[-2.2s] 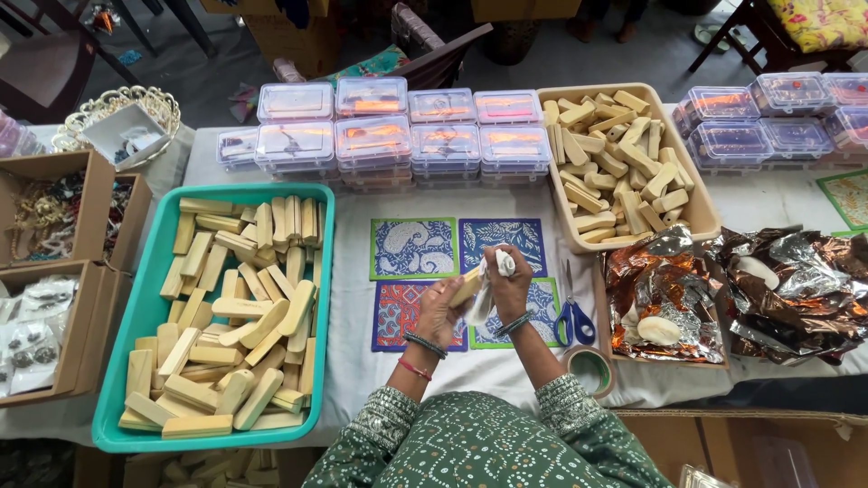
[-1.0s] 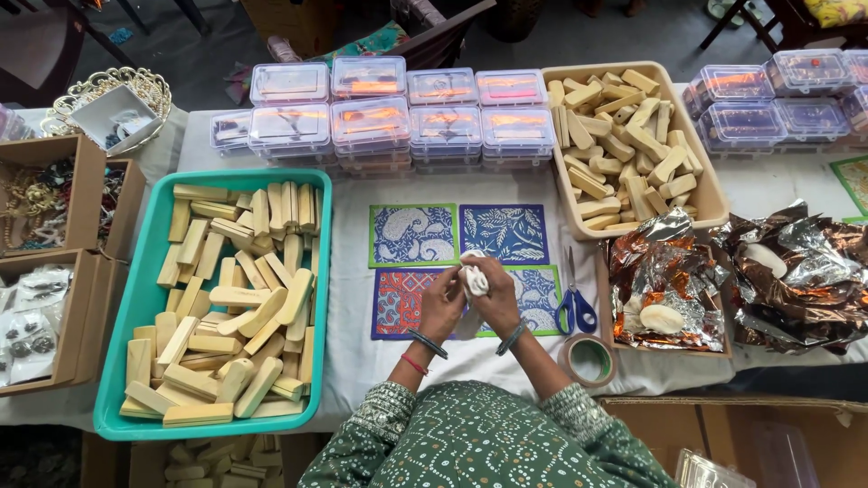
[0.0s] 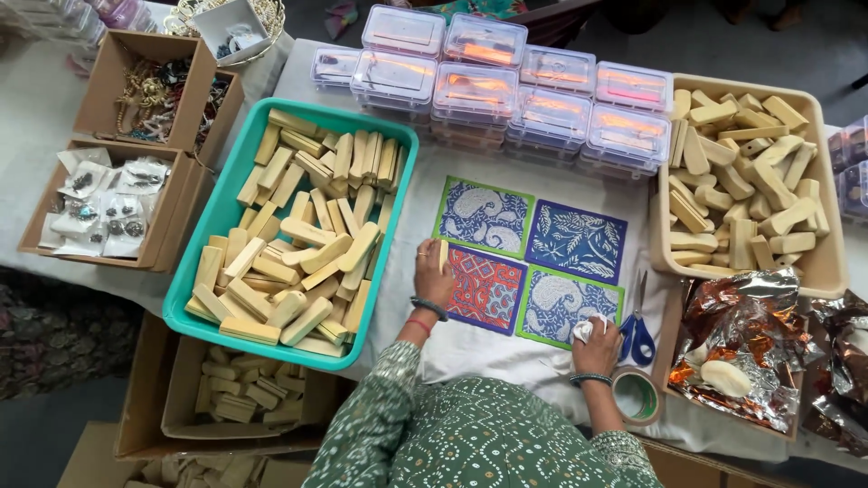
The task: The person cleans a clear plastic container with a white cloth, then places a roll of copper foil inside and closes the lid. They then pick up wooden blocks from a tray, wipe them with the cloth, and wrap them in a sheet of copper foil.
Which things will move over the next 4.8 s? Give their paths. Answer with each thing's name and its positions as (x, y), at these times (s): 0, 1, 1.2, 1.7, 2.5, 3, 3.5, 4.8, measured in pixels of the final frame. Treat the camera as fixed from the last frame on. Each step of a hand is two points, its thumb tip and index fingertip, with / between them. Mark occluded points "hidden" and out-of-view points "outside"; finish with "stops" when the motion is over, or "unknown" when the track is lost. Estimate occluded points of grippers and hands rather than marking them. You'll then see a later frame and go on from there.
white cloth: (586, 329) (564, 299) (516, 291) (516, 278) (541, 252) (524, 263) (522, 279) (551, 251)
pale wooden block: hidden (498, 264) (524, 266) (516, 254) (522, 283) (507, 280) (528, 267) (524, 275)
left hand: (443, 265)/(433, 239) (487, 248)/(506, 256) (511, 256)/(527, 263) (504, 249)/(526, 255) (527, 268)/(532, 255) (486, 248)/(518, 243) (499, 252)/(530, 250) (509, 250)/(535, 246)
right hand: (579, 332)/(590, 317) (568, 302)/(577, 278) (508, 299)/(510, 273) (508, 301)/(513, 270) (537, 258)/(540, 234) (519, 289)/(519, 261) (515, 301)/(508, 277) (553, 250)/(560, 229)

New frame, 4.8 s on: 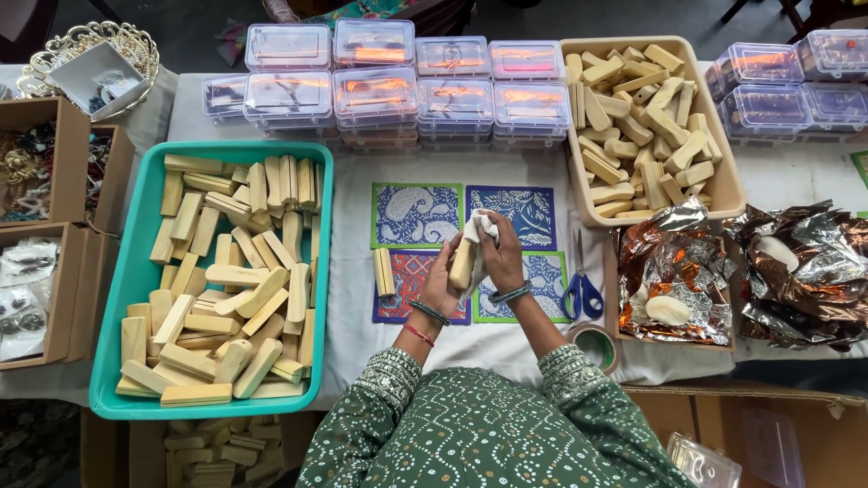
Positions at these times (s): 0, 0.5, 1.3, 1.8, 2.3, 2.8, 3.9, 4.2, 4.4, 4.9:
white cloth: (480, 233) (470, 242) (464, 280) (475, 262) (480, 290) (463, 280) (494, 273) (475, 273) (457, 293) (449, 276)
pale wooden block: (462, 262) (458, 272) (460, 247) (463, 263) (444, 263) (452, 264) (467, 268) (459, 267) (443, 260) (461, 265)
left hand: (442, 242)/(466, 231) (443, 243)/(463, 241) (445, 247)/(464, 249) (450, 244)/(472, 251) (431, 244)/(455, 252) (436, 246)/(463, 256) (452, 274)/(448, 269) (461, 282)/(461, 264) (446, 274)/(440, 257) (449, 284)/(444, 275)
right hand: (481, 232)/(483, 211) (476, 248)/(473, 224) (470, 280)/(478, 253) (484, 236)/(478, 226) (485, 298)/(474, 274) (470, 305)/(455, 273) (495, 264)/(500, 251) (474, 279)/(479, 253) (465, 305)/(455, 279) (460, 293)/(448, 269)

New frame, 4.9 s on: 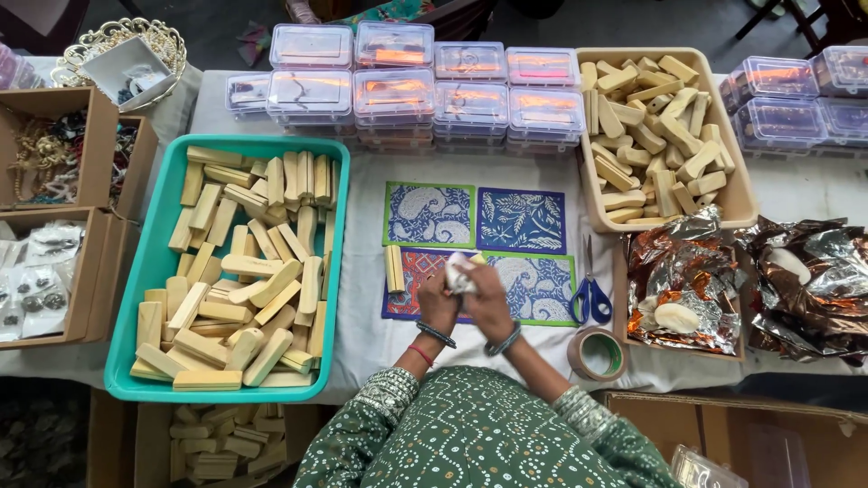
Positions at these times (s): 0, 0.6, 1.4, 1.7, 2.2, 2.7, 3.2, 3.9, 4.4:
white cloth: (458, 274) (474, 287) (472, 243) (462, 305) (470, 259) (469, 271) (455, 305) (492, 306) (498, 330)
pale wooden block: (471, 264) (453, 249) (463, 278) (447, 262) (462, 275) (460, 277) (439, 264) (404, 289) (389, 272)
left hand: (458, 283)/(453, 274) (444, 243)/(447, 236) (449, 249)/(475, 246) (425, 242)/(462, 243) (468, 277)/(466, 266) (453, 253)/(468, 253) (415, 243)/(435, 238) (405, 270)/(404, 271) (389, 258)/(382, 252)
right hand: (469, 292)/(458, 267) (478, 290)/(478, 265) (478, 257)/(471, 226) (467, 321)/(447, 306) (470, 265)/(466, 247) (471, 276)/(475, 248) (453, 321)/(452, 292) (486, 305)/(495, 280) (493, 331)/(497, 307)

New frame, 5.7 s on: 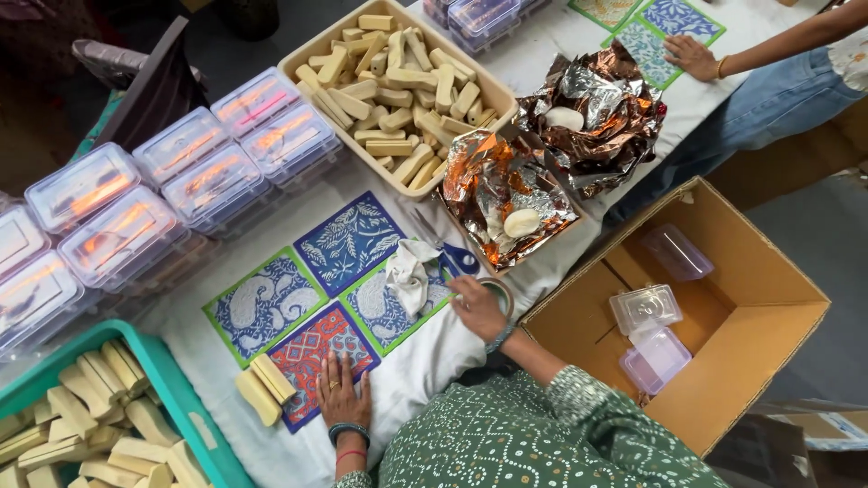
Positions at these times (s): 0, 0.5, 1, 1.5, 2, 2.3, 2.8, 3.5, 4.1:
copper and silver foil sheet: hidden hidden hidden hidden hidden hidden (591, 142) (535, 156) (344, 319)
left hand: (365, 371)/(344, 350) (366, 371)/(344, 351) (368, 371)/(346, 351) (367, 375)/(345, 354) (364, 375)/(343, 355) (365, 373)/(343, 353) (367, 371)/(345, 351) (369, 368)/(346, 349) (359, 314)/(344, 306)
right hand: (448, 298)/(448, 283) (500, 277)/(498, 272) (531, 218)/(532, 211) (511, 237)/(509, 219) (554, 202)/(555, 199) (570, 177)/(579, 162) (585, 161)/(590, 160) (529, 196)/(533, 198) (394, 348)/(394, 341)

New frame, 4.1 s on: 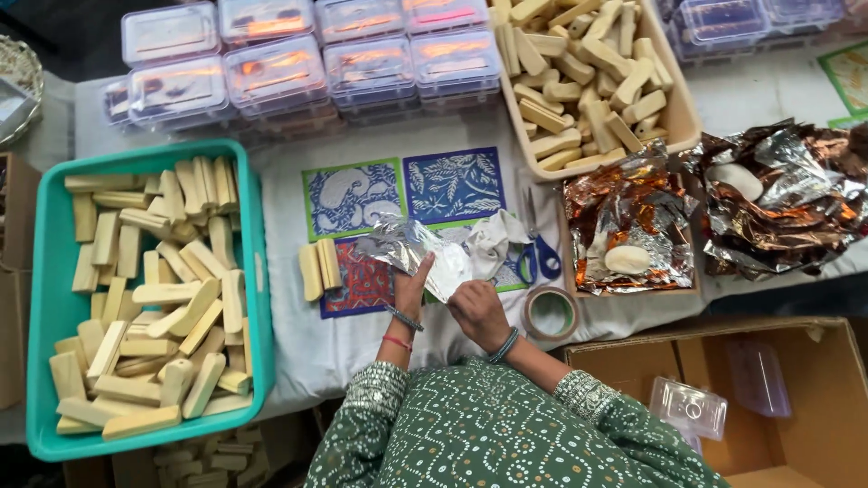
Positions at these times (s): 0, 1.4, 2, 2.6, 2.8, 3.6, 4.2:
copper and silver foil sheet: (418, 255) (403, 241) (400, 230) (407, 236) (407, 237) (414, 233) (406, 225)
left hand: (431, 258)/(421, 242) (392, 269)/(390, 263) (372, 259)/(351, 236) (440, 274)/(411, 232) (442, 281)/(412, 234) (426, 258)/(417, 230) (445, 276)/(411, 226)
right hand: (449, 307)/(453, 302) (432, 215)/(440, 203) (431, 242)/(439, 226) (443, 236)/(449, 213) (418, 257)/(414, 238) (345, 268)/(334, 260) (309, 265)/(286, 259)

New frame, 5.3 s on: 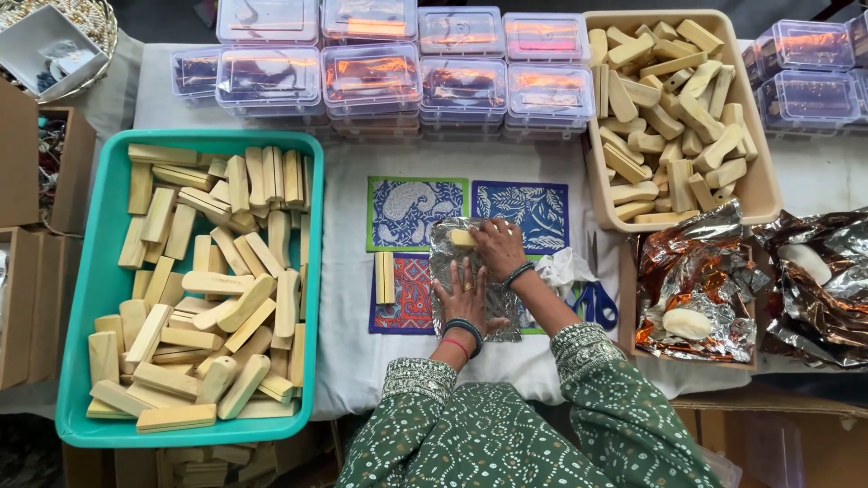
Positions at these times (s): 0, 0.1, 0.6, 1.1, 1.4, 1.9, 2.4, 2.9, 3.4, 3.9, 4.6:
left hand: (508, 325)/(481, 265) (508, 325)/(481, 266) (508, 326)/(481, 267) (508, 325)/(482, 268) (508, 325)/(481, 268) (506, 325)/(479, 270) (496, 312)/(487, 289) (474, 264)/(476, 250) (475, 269)/(481, 249) (468, 279)/(471, 261) (471, 291)/(478, 260)
right hand: (479, 248)/(471, 228) (478, 245)/(469, 226) (474, 253)/(467, 233) (475, 237)/(476, 220) (482, 232)/(482, 215) (488, 243)/(488, 237) (492, 254)/(494, 251) (495, 257)/(495, 253) (495, 255)/(495, 249) (493, 266)/(493, 262) (491, 283)/(487, 269)

